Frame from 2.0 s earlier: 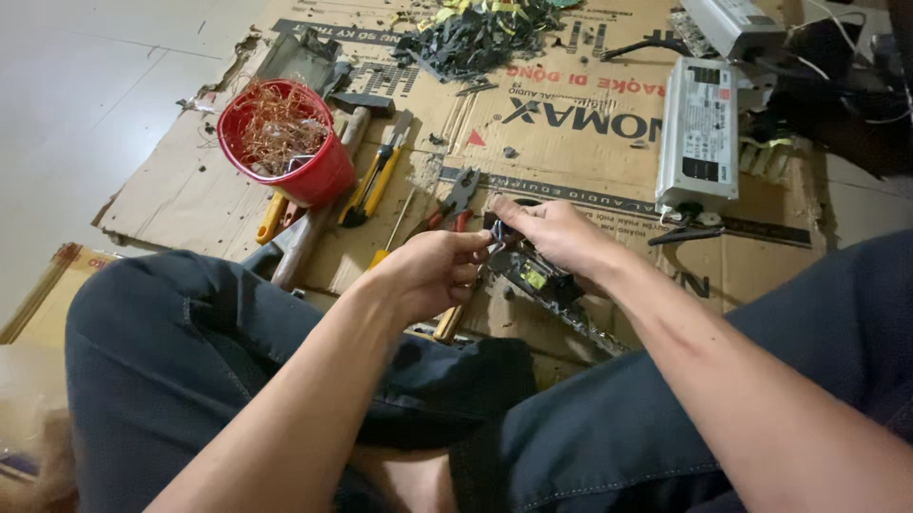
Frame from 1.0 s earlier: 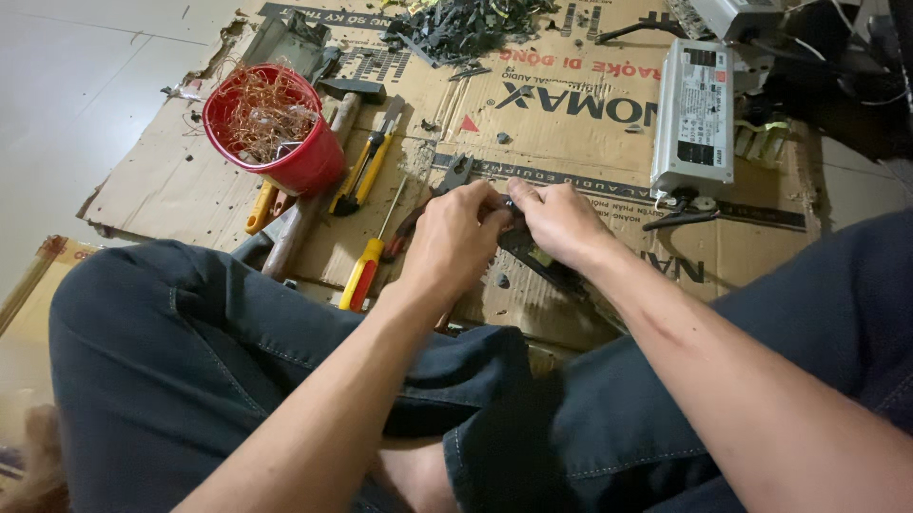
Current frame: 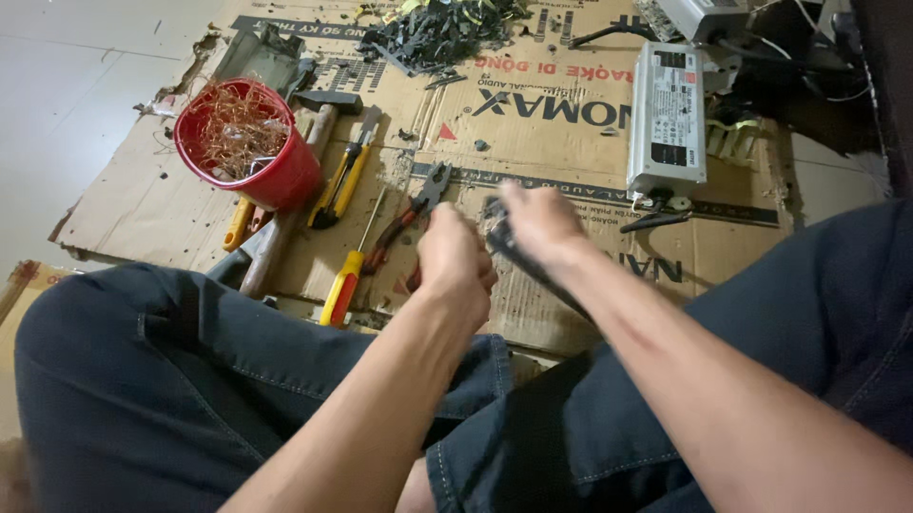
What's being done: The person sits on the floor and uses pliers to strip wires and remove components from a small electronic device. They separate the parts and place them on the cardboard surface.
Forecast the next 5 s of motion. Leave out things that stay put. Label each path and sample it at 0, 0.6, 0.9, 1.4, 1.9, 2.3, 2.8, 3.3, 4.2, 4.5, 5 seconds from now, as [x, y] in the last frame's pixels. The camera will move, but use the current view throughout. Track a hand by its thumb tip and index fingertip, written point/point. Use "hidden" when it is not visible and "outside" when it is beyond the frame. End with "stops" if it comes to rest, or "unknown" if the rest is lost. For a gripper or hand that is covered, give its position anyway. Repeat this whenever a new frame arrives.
circuit board with black cable: [535, 266] [543, 276] [540, 299] [535, 295] [515, 298] [506, 304] [502, 310] [505, 318] [504, 306] [502, 314] [502, 297]
left hand: [451, 211]/[464, 240] [483, 238]/[476, 229] [487, 259]/[476, 250] [461, 228]/[468, 227] [472, 220]/[462, 236] [434, 235]/[438, 251] [437, 257]/[432, 263] [431, 260]/[423, 258] [420, 250]/[422, 247] [423, 250]/[423, 251] [443, 262]/[417, 251]
right hand: [501, 196]/[505, 228] [504, 191]/[514, 214] [489, 257]/[491, 237] [483, 226]/[479, 217] [452, 249]/[469, 236] [464, 256]/[465, 251] [447, 268]/[439, 274] [444, 279]/[441, 276] [431, 266]/[436, 271] [436, 273]/[435, 277] [446, 251]/[450, 256]

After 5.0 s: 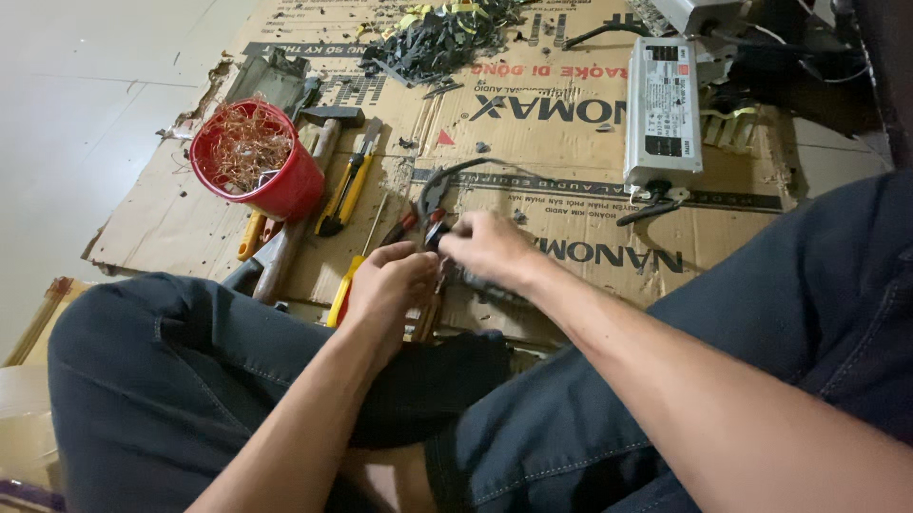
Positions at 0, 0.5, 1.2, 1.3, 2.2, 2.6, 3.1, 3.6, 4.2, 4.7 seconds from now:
left hand: [440, 257]/[416, 248] [469, 245]/[459, 241] [456, 229]/[460, 227] [466, 231]/[465, 231] [449, 234]/[453, 228] [448, 239]/[452, 233] [452, 204]/[446, 196] [460, 208]/[463, 216] [481, 216]/[467, 208] [492, 218]/[479, 213]
right hand: [443, 246]/[448, 252] [458, 229]/[462, 235] [475, 214]/[481, 218] [472, 216]/[479, 227] [475, 232]/[458, 239] [469, 229]/[464, 238] [469, 207]/[458, 201] [468, 210]/[456, 207] [471, 202]/[476, 218] [471, 230]/[483, 222]

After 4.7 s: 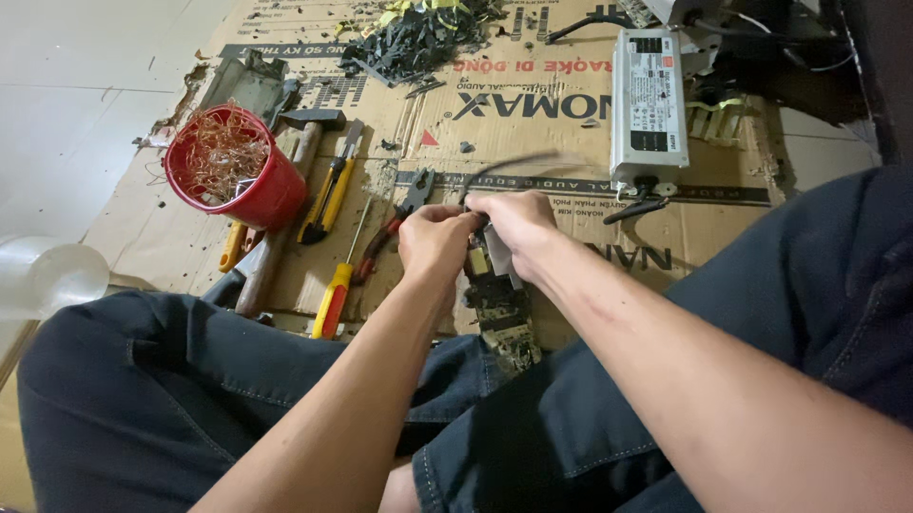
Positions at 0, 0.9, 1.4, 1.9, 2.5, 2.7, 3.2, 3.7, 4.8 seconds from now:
circuit board with black cable: [494, 292] [494, 304] [491, 297] [496, 299] [492, 298] [499, 290] [498, 279] [534, 264] [533, 276]
yellow and red screwdriver: [340, 279] [340, 279] [340, 279] [340, 279] [340, 279] [340, 279] [351, 238] [381, 244] [326, 268]
small orange-handled screwdriver: [415, 315] [415, 315] [415, 315] [415, 315] [415, 315] [415, 315] [415, 315] [415, 315] [450, 270]
left hand: [478, 219]/[465, 213] [447, 227]/[440, 217] [454, 229]/[440, 220] [460, 224]/[442, 220] [459, 225]/[450, 222] [469, 219]/[452, 213] [386, 270]/[361, 253] [409, 267]/[396, 268] [447, 268]/[459, 267]
right hand: [456, 233]/[469, 224] [461, 220]/[452, 211] [464, 220]/[454, 213] [472, 194]/[472, 200] [457, 225]/[470, 227] [441, 212]/[466, 217] [494, 200]/[492, 196] [490, 255]/[508, 214] [480, 249]/[509, 219]

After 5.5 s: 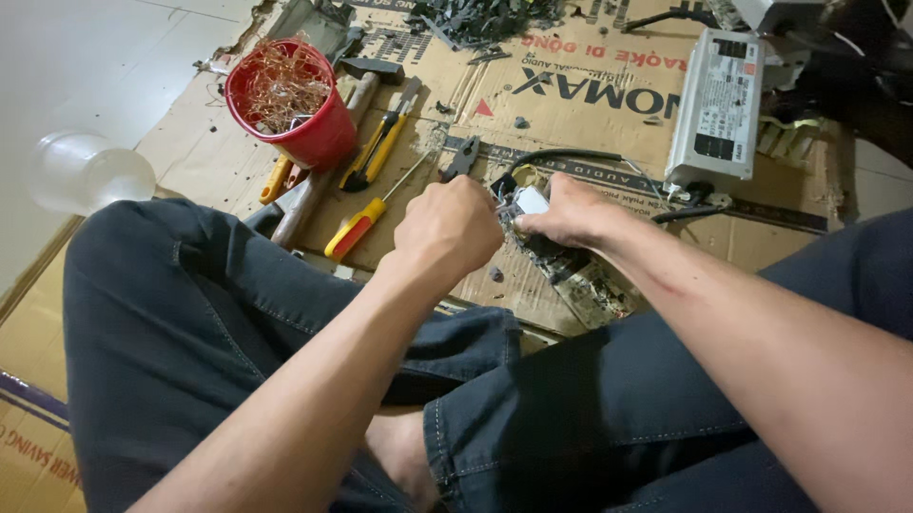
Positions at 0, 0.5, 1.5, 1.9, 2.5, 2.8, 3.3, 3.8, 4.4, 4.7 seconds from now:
small orange-handled screwdriver: [501, 208] [497, 207] [473, 218] [444, 213] [493, 205] [496, 203] [500, 205] [488, 230] [483, 231] [480, 232]
left hand: [485, 220]/[495, 230] [483, 224]/[482, 230] [458, 225]/[473, 221] [438, 206]/[438, 202] [468, 239]/[478, 242] [471, 239]/[483, 239] [486, 262]/[477, 242] [472, 256]/[472, 252] [479, 250]/[477, 245] [477, 233]/[483, 251]

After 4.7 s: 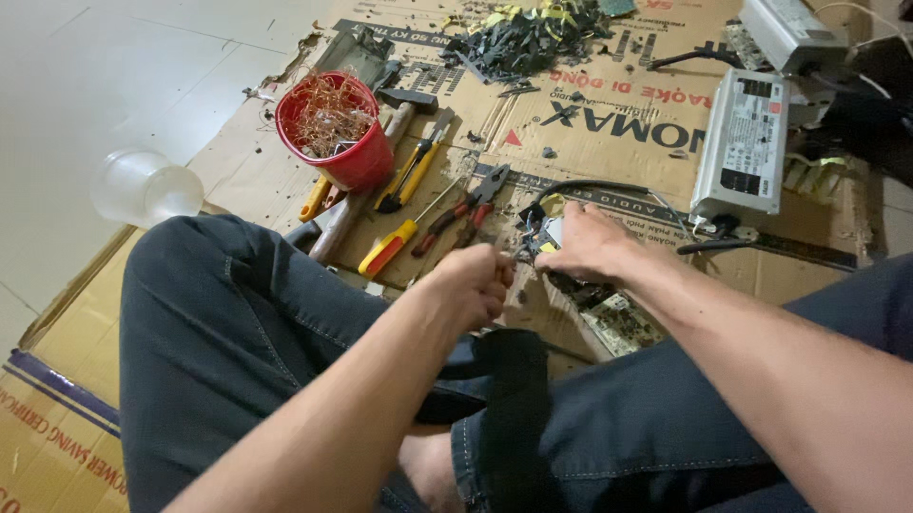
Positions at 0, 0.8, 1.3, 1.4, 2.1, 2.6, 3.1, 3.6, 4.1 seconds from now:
left hand: [506, 259]/[512, 276] [506, 280]/[508, 282] [513, 273]/[521, 283] [521, 275]/[529, 280] [518, 263]/[530, 267] [521, 266]/[526, 267] [537, 263]/[513, 270] [533, 266]/[511, 275] [506, 278]/[511, 290]

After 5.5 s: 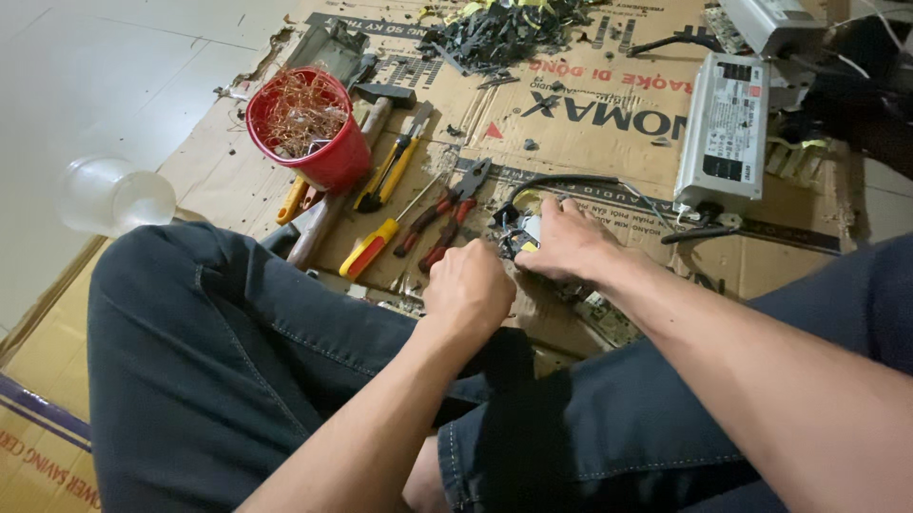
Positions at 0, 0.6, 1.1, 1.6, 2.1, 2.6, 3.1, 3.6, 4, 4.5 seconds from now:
circuit board with black cable: [568, 286] [573, 289] [566, 289] [569, 292] [566, 288] [566, 287] [565, 288] [571, 279] [544, 242] [528, 249]
small orange-handled screwdriver: hidden hidden [498, 259] [497, 272] [491, 267] [491, 268] [491, 269] [491, 270] [469, 253] [491, 270]
left hand: [486, 278]/[495, 280] [496, 268]/[494, 277] [491, 276]/[502, 277] [489, 275]/[496, 264] [480, 267]/[495, 269] [519, 285]/[509, 285] [503, 266]/[498, 277] [490, 290]/[496, 277] [473, 275]/[471, 254] [490, 282]/[492, 275]
right hand: [517, 257]/[550, 219] [528, 268]/[543, 227] [510, 267]/[548, 226] [505, 268]/[550, 227] [508, 273]/[545, 228] [520, 267]/[549, 218] [505, 263]/[552, 218] [517, 236]/[551, 219] [560, 173]/[578, 189] [522, 228]/[568, 200]

